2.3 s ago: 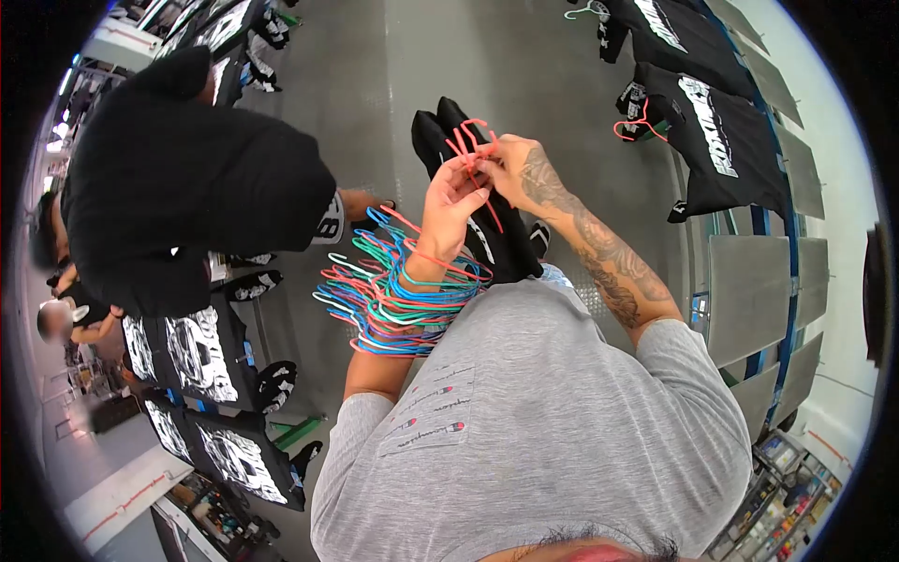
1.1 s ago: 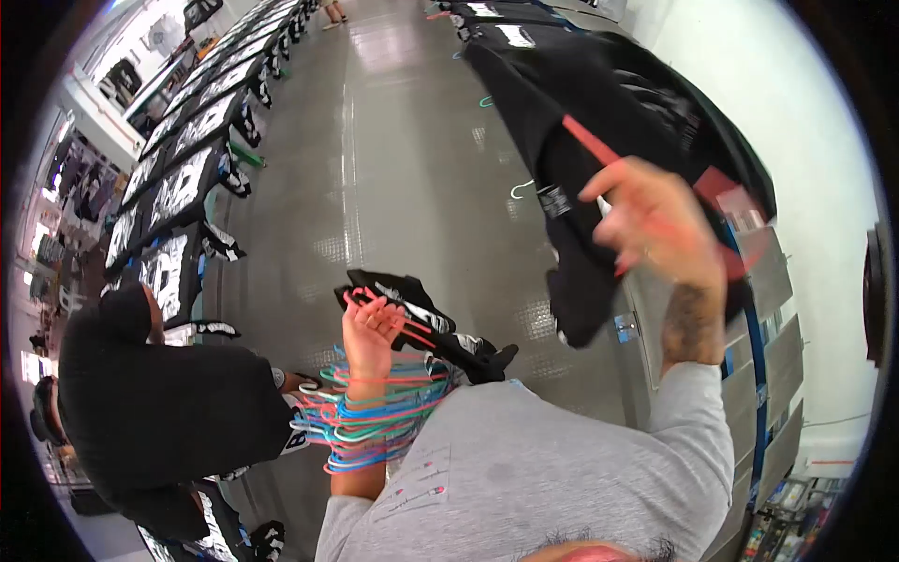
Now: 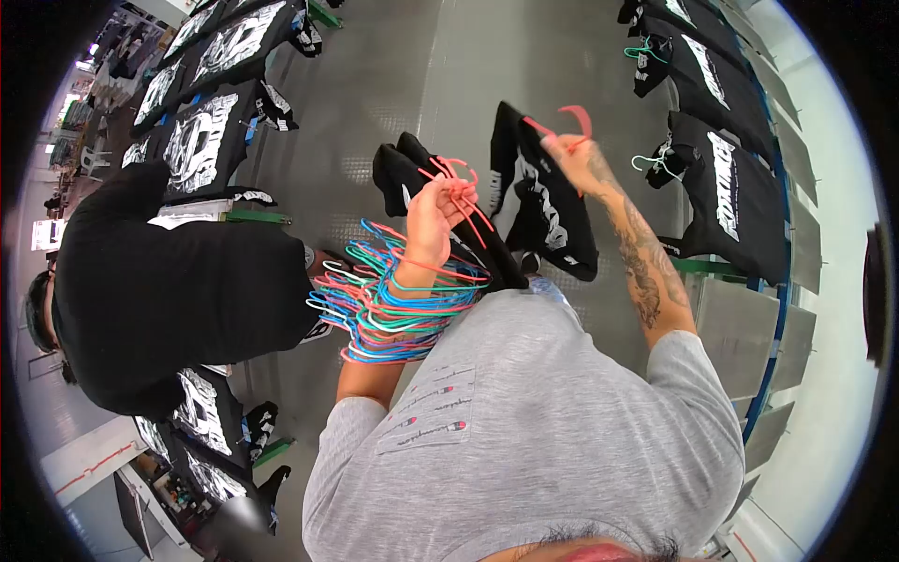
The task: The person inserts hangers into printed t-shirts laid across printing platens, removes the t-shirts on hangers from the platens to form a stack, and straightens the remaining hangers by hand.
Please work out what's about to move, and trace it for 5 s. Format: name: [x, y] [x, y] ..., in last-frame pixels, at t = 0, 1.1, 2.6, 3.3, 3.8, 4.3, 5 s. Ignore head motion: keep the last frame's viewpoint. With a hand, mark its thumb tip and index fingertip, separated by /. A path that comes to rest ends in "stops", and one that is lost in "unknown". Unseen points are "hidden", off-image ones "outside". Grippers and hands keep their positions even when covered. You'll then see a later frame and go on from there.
bunch of empty colorful hangers: [396, 298] [547, 161] [436, 21] outside outside outside outside
stack of black shirts on hangers: [447, 208] [614, 119] outside outside outside outside outside
black shirt on pale mint hanger: [728, 194] [728, 194] outside outside hidden hidden hidden
black shirt on green hanger: [709, 77] [709, 77] [709, 77] [709, 77] [709, 77] [703, 47] outside
left hand: [434, 179]/[462, 186] [569, 82]/[574, 89] outside outside outside outside outside
right hand: [544, 147]/[556, 165] [670, 164]/[657, 179] outside outside [636, 31]/[635, 47] outside unknown

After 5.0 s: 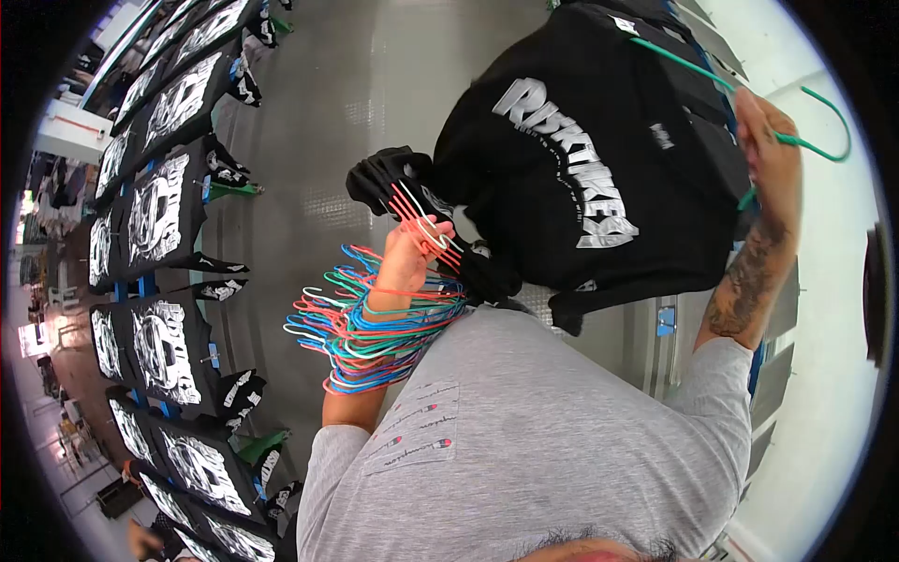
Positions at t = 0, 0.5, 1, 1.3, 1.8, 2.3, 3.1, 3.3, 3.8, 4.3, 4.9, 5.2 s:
bunch of empty colorful hangers: [372, 320] [385, 309] [451, 255] [489, 212] [462, 135] [356, 79] [343, 63] [365, 46] [423, 6] outside outside outside
stack of black shirts on hangers: [428, 225] [414, 207] [482, 161] [522, 128] [529, 92] [414, 38] [367, 25] [391, 15] outside outside outside outside
black shirt on green hanger: [590, 169] [534, 155] [525, 156] hidden hidden hidden hidden hidden hidden hidden hidden hidden
black shirt on light blue hanger: [687, 170] [687, 170] [687, 170] [687, 170] [687, 170] [722, 107] [450, 49] [443, 46] [458, 19] hidden hidden hidden
black shirt on red hanger: [644, 55] [644, 55] [644, 55] [644, 55] [644, 55] [644, 55] [644, 55] [644, 55] [644, 55] [644, 55] outside outside
left hand: [430, 223]/[431, 220] [419, 195]/[420, 193] [462, 145]/[469, 141] [498, 112]/[502, 112] [485, 70]/[493, 73] [411, 28]/[415, 27] [364, 17]/[369, 16] [383, 7]/[387, 7] outside outside outside outside
right hand: [727, 87]/[721, 121] [548, 95]/[557, 110] [499, 145]/[487, 139] [525, 120]/[516, 104] [627, 148]/[618, 154] [612, 6]/outside outside outside outside [579, 32]/[576, 52] outside outside

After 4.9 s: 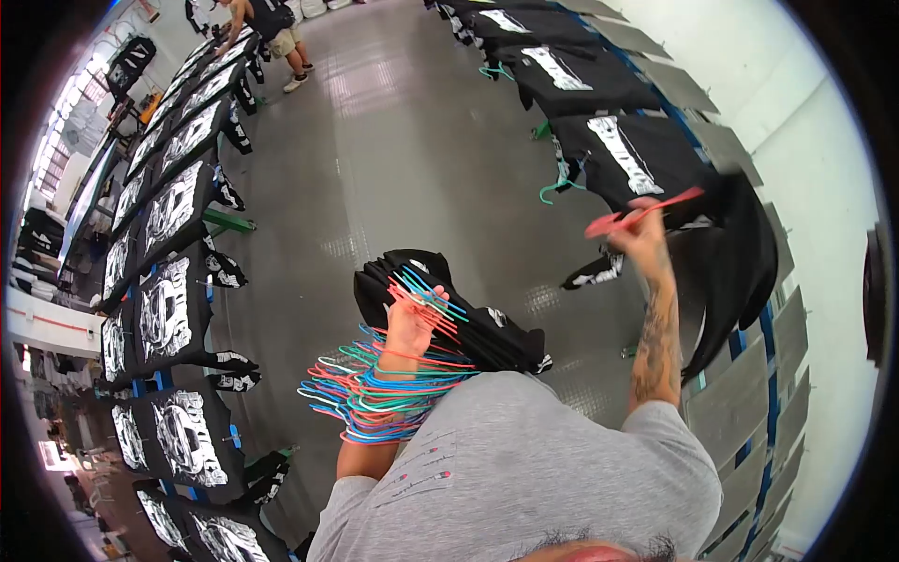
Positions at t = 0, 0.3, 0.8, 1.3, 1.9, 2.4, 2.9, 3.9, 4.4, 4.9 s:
bunch of empty colorful hangers: [382, 391] [346, 364] [335, 346] [375, 300] [412, 222] [390, 177] [324, 151] [320, 124] [352, 95] [372, 80]
stack of black shirts on hangers: [449, 312] [387, 279] [365, 262] [397, 222] [453, 158] [459, 135] [377, 110] [335, 94] [368, 75] [404, 57]
black shirt on red hanger: [723, 260] [574, 174] [442, 210] [479, 208] [469, 167] hidden hidden hidden hidden hidden
black shirt on green hanger: [632, 155] [632, 155] [632, 155] [632, 155] [632, 155] [632, 155] [617, 111] [374, 64] [389, 61] hidden
left hand: [417, 293]/[427, 291] [374, 263]/[382, 266] [345, 246]/[357, 251] [371, 212]/[380, 214] [423, 145]/[430, 145] [426, 128]/[435, 132] [365, 102]/[371, 101] [315, 93]/[326, 88] [345, 71]/[356, 67] [380, 56]/[389, 55]
right hand: [618, 235]/[632, 204] [579, 169]/[581, 190] [459, 134]/[471, 150] [437, 168]/[445, 174] [451, 157]/[434, 142] [570, 180]/[570, 195] [542, 56]/[558, 43] [368, 26]/[370, 31] [366, 72]/[359, 76] [404, 57]/[398, 53]

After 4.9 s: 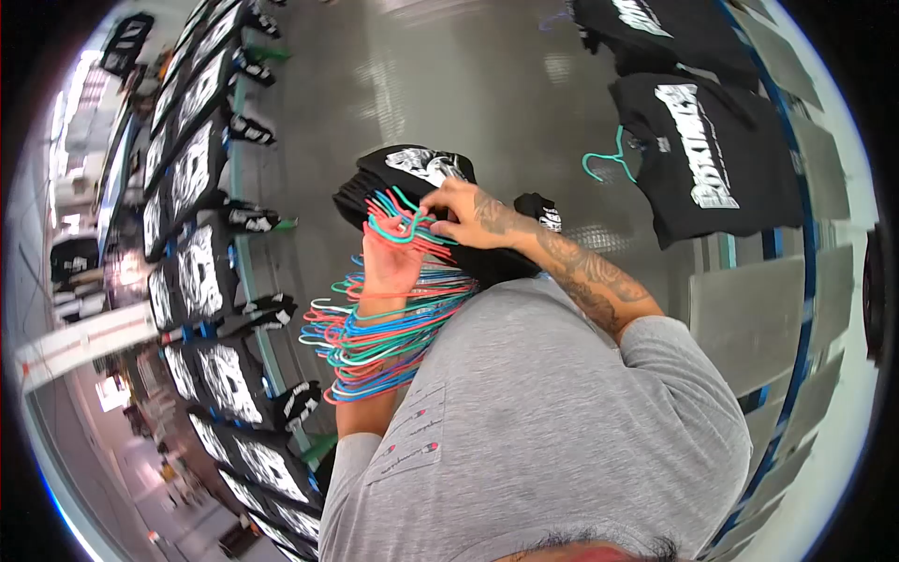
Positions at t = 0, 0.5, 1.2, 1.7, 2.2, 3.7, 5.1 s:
bunch of empty colorful hangers: [382, 330] [350, 250] [278, 170] [268, 158] [272, 109] [298, 3] outside
stack of black shirts on hangers: [438, 214] [425, 163] [339, 99] [309, 91] [306, 51] outside outside
black shirt on teal hanger: [705, 152] [705, 152] [706, 146] [558, 10] [396, 20] hidden hidden
black shirt on purple hanger: [660, 25] [660, 25] [660, 25] [660, 25] [660, 25] [660, 25] outside
left hand: [391, 211]/[408, 206] [393, 152]/[403, 152] [310, 87]/[322, 84] [272, 82]/[291, 74] [268, 56]/[289, 44] outside outside
right hand: [437, 227]/[426, 200] [423, 165]/[413, 146] [653, 157]/[645, 145] outside outside [575, 18]/[581, 33] unknown

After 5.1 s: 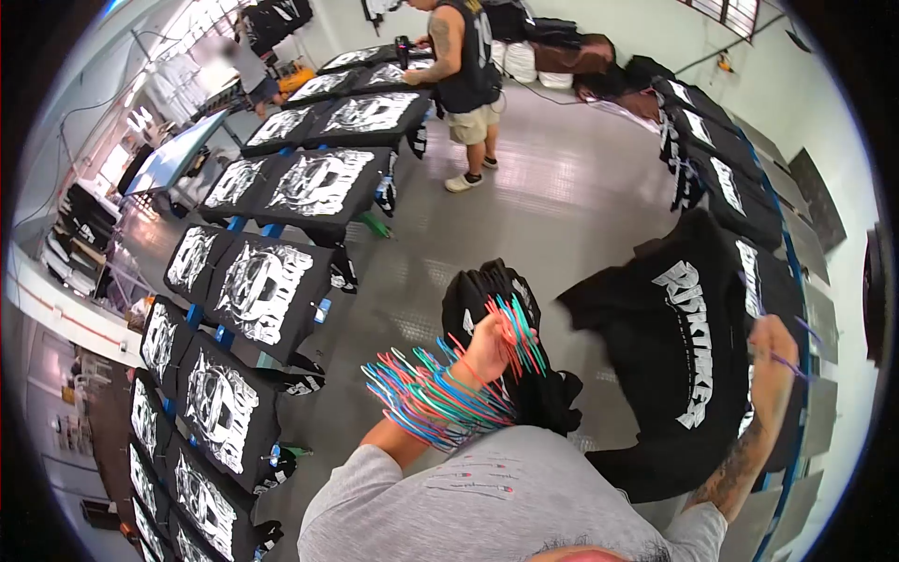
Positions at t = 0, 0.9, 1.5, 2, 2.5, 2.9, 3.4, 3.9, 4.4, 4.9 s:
bunch of empty colorful hangers: [435, 396] [472, 362] [580, 348] [597, 333] [575, 249] [538, 195] [516, 177] [551, 177] [621, 178] [628, 166]
stack of black shirts on hangers: [508, 344] [533, 305] [631, 306] [667, 324] [648, 259] [595, 189] [561, 161] [599, 178] [664, 194] [671, 176]
black shirt on purple hanger: [674, 351] [573, 298] [643, 308] hidden hidden hidden hidden hidden hidden hidden
black shirt on dark blue hanger: [766, 288] [766, 288] [766, 288] [766, 288] [795, 249] [678, 138] [613, 140] [608, 200] hidden hidden
black shirt on red hanger: [735, 194] [735, 194] [735, 194] [735, 194] [735, 194] [735, 194] [735, 194] [735, 194] [735, 194] [766, 229]
left hand: [498, 311]/[520, 322] [506, 270]/[532, 273] [607, 273]/[628, 277] [630, 270]/[649, 285] [613, 212]/[632, 227] [583, 170]/[598, 178] [557, 144]/[570, 154] [582, 140]/[598, 151] [635, 149]/[648, 164] [633, 133]/[647, 146]
right hand: [758, 317]/[753, 344] [574, 274]/[579, 282] [631, 300]/[626, 280] [699, 405]/[688, 412] [783, 315]/[785, 310] [720, 160]/[718, 179] [632, 163]/[632, 177] [600, 174]/[595, 164] [676, 199]/[680, 200] [745, 254]/[744, 249]

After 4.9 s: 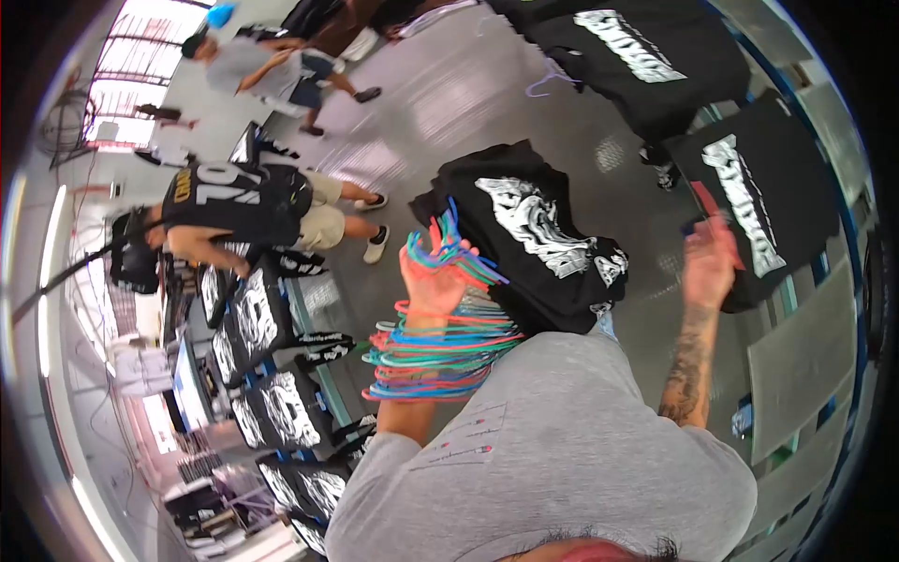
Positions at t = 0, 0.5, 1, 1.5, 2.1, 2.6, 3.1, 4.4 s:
bunch of empty colorful hangers: [438, 351] [409, 330] [372, 323] [393, 309] [423, 288] [412, 239] [400, 201] [412, 342]
stack of black shirts on hangers: [520, 236] [486, 240] [426, 228] [435, 198] [431, 167] [434, 148] [439, 119] [416, 188]
black shirt on red hanger: [751, 204] [736, 169] [460, 36] [451, 71] [458, 105] [479, 144] hidden hidden
left hand: [409, 244]/[445, 234] [373, 218]/[405, 207] [328, 227]/[354, 210] [333, 225]/[356, 208] [343, 220]/[376, 191] [361, 165]/[383, 145] [369, 118]/[397, 101] [371, 305]/[375, 297]
right hand: [722, 245]/[717, 230] outside unknown

